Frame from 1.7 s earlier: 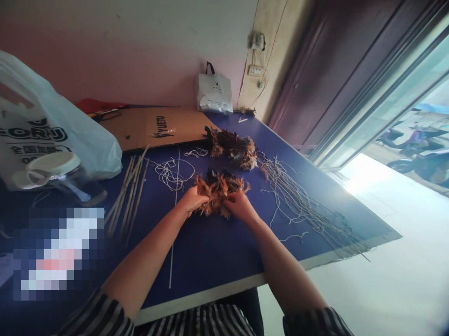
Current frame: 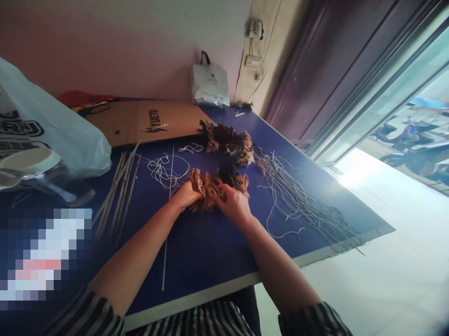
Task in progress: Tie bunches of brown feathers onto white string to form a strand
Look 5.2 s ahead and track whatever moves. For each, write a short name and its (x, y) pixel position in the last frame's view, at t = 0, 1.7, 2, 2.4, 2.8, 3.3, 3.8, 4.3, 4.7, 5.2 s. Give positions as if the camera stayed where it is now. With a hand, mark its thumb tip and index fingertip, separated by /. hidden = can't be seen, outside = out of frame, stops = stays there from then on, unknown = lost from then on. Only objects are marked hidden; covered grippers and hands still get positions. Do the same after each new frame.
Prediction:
right hand: (217, 197)/(218, 190) (217, 199)/(222, 193) (226, 196)/(229, 196) (233, 195)/(233, 198) (236, 189)/(236, 186) (220, 195)/(219, 191) (234, 182)/(234, 182) (233, 186)/(231, 181) (212, 185)/(210, 185) (215, 180)/(214, 183)

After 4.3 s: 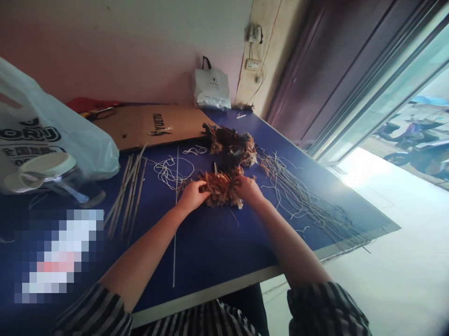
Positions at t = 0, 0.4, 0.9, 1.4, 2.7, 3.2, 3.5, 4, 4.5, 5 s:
bundle of brown feathers: (220, 188) (213, 190) (213, 191) (219, 186) (212, 187) (213, 187) (212, 187) (212, 186) (212, 185) (210, 189)
left hand: (209, 193)/(208, 185) (199, 192)/(202, 187) (196, 190)/(199, 187) (213, 188)/(211, 186) (211, 197)/(210, 196) (200, 188)/(199, 188) (201, 189)/(200, 188) (203, 191)/(202, 191) (205, 192)/(206, 189) (190, 187)/(188, 185)
right hand: (237, 187)/(235, 182) (217, 186)/(215, 186) (220, 181)/(219, 184) (214, 192)/(211, 194) (210, 203)/(209, 205) (205, 198)/(206, 195) (205, 199)/(205, 196) (205, 197)/(205, 198) (204, 194)/(206, 199) (206, 192)/(205, 193)

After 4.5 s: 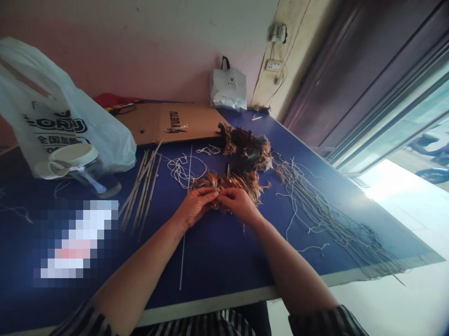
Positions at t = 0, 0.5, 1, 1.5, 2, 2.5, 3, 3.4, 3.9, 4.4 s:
left hand: (218, 194)/(219, 191) (203, 187)/(201, 185) (206, 189)/(204, 187) (207, 191)/(206, 190) (215, 194)/(214, 192) (212, 192)/(213, 189) (214, 190)/(213, 188) (220, 194)/(223, 192) (221, 197)/(221, 195) (221, 203)/(222, 200)
right hand: (218, 196)/(218, 202) (219, 194)/(217, 195) (221, 182)/(221, 184) (217, 182)/(222, 189) (228, 184)/(229, 188) (236, 181)/(239, 184) (237, 181)/(238, 181) (229, 185)/(229, 184) (227, 187)/(230, 189) (226, 188)/(230, 190)

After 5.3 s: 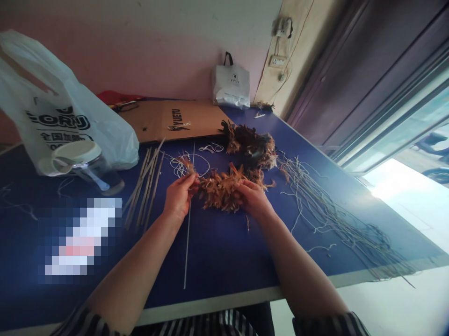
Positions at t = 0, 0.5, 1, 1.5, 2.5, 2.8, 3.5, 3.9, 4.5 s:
left hand: (198, 177)/(197, 175) (218, 188)/(219, 184) (218, 189)/(219, 186) (218, 188)/(217, 188) (219, 195)/(219, 189) (213, 187)/(214, 184) (221, 198)/(220, 194) (212, 187)/(213, 183) (224, 193)/(222, 187)
right hand: (235, 184)/(238, 188) (237, 184)/(236, 187) (230, 188)/(234, 192) (225, 190)/(228, 194) (228, 189)/(236, 193) (233, 185)/(241, 188) (231, 189)/(234, 189) (235, 183)/(242, 188) (224, 192)/(226, 193)

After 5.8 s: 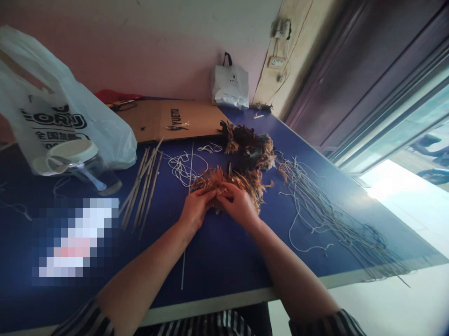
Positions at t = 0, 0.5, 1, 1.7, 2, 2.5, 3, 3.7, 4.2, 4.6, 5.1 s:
left hand: (218, 191)/(217, 187) (220, 192)/(218, 188) (218, 192)/(216, 189) (216, 192)/(215, 187) (220, 194)/(220, 188) (224, 198)/(224, 192) (216, 192)/(216, 188) (224, 202)/(225, 196) (226, 202)/(231, 201) (224, 200)/(226, 197) (215, 188)/(215, 185)
right hand: (220, 197)/(218, 183) (222, 189)/(223, 191) (223, 192)/(225, 204) (231, 184)/(231, 188) (224, 188)/(223, 189) (224, 189)/(223, 188) (249, 193)/(250, 202) (242, 200)/(246, 208) (240, 191)/(243, 199) (238, 181)/(228, 189) (221, 193)/(217, 188)

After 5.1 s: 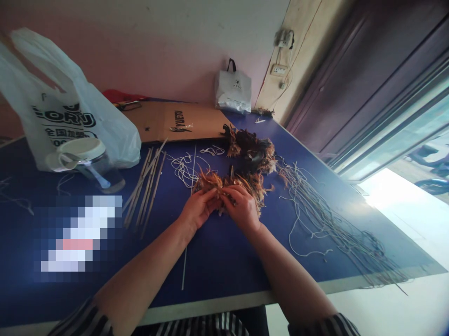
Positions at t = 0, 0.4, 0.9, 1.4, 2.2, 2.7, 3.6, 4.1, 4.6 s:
left hand: (217, 190)/(217, 187) (217, 191)/(217, 188) (218, 190)/(219, 188) (218, 191)/(219, 187) (225, 193)/(224, 190) (222, 191)/(220, 191) (221, 205)/(222, 201) (224, 200)/(225, 199) (228, 201)/(231, 199)
right hand: (224, 195)/(220, 190) (221, 197)/(215, 190) (219, 198)/(214, 191) (220, 199)/(216, 194) (225, 195)/(225, 192) (224, 196)/(221, 191) (218, 202)/(214, 198) (231, 192)/(230, 194) (233, 198)/(232, 199)

